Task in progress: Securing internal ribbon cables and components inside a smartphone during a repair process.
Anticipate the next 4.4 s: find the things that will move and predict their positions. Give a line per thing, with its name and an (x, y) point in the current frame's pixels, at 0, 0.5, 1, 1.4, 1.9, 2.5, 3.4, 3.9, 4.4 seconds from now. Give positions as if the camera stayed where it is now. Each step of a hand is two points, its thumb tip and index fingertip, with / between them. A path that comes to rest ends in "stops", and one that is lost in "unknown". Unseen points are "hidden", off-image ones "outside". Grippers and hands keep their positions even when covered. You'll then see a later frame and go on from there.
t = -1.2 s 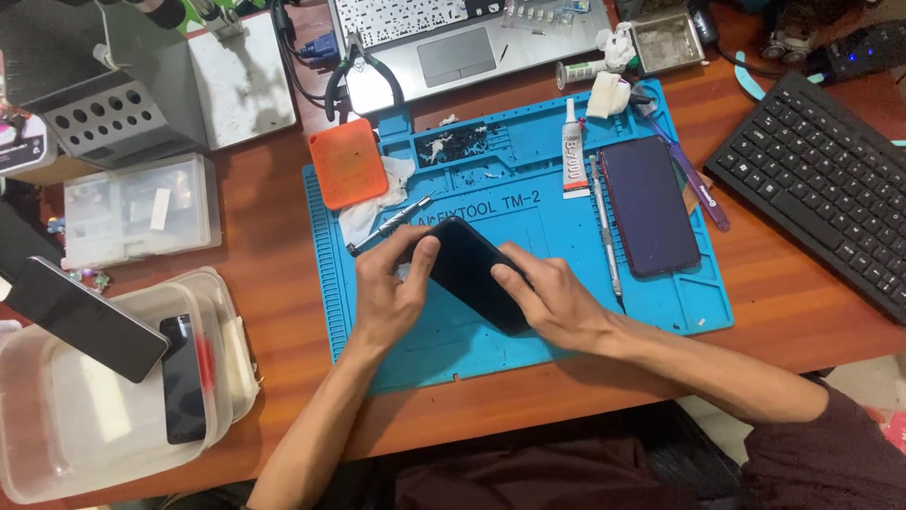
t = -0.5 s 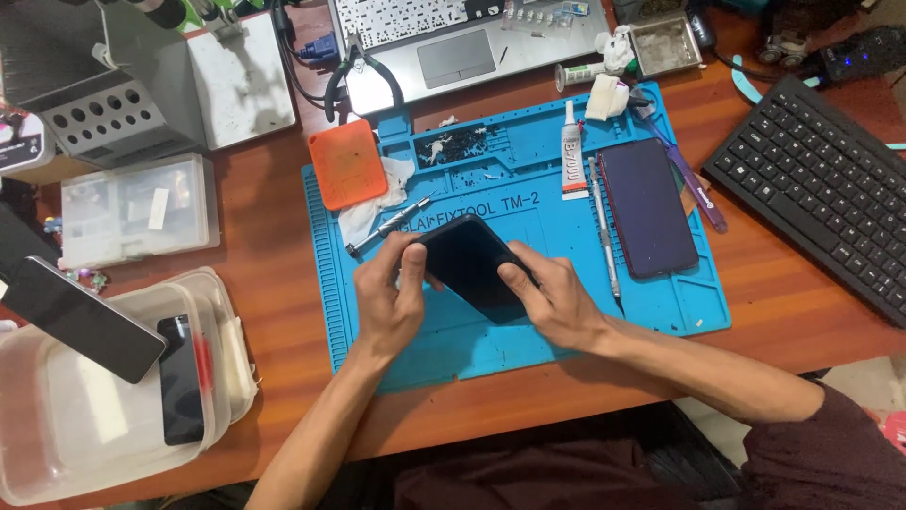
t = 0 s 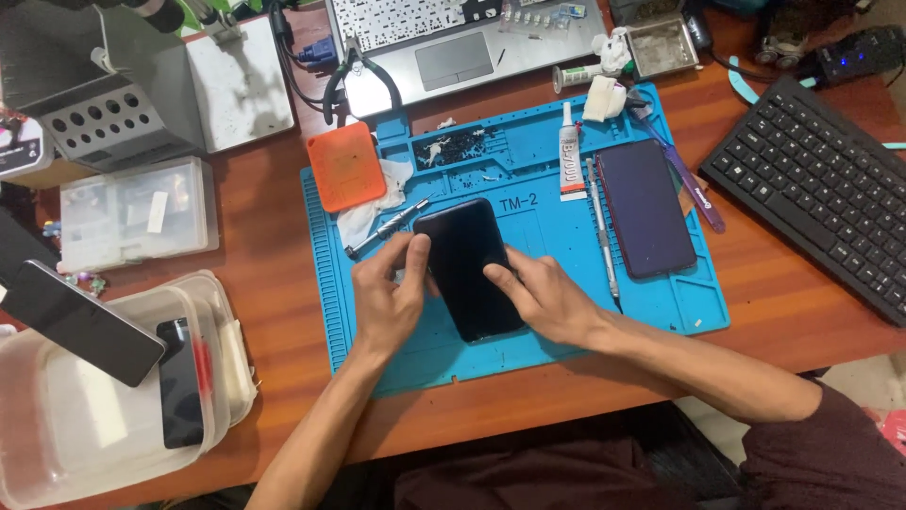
black smartphone: (470, 269) (480, 272) (494, 259) (480, 250) (483, 223) (484, 194) (481, 185) (487, 187) (498, 194)
left hand: (422, 238)/(439, 260) (448, 246)/(451, 273) (467, 266)/(469, 280) (455, 256)/(457, 271) (453, 253)/(456, 263) (453, 254)/(464, 266) (441, 245)/(464, 252) (441, 247)/(465, 252) (451, 255)/(472, 257)
right hand: (488, 266)/(480, 284) (502, 244)/(494, 228) (533, 227)/(523, 216) (494, 265)/(489, 239) (503, 246)/(499, 236) (487, 254)/(485, 245) (492, 250)/(494, 221) (485, 268)/(501, 209) (536, 199)/(530, 213)

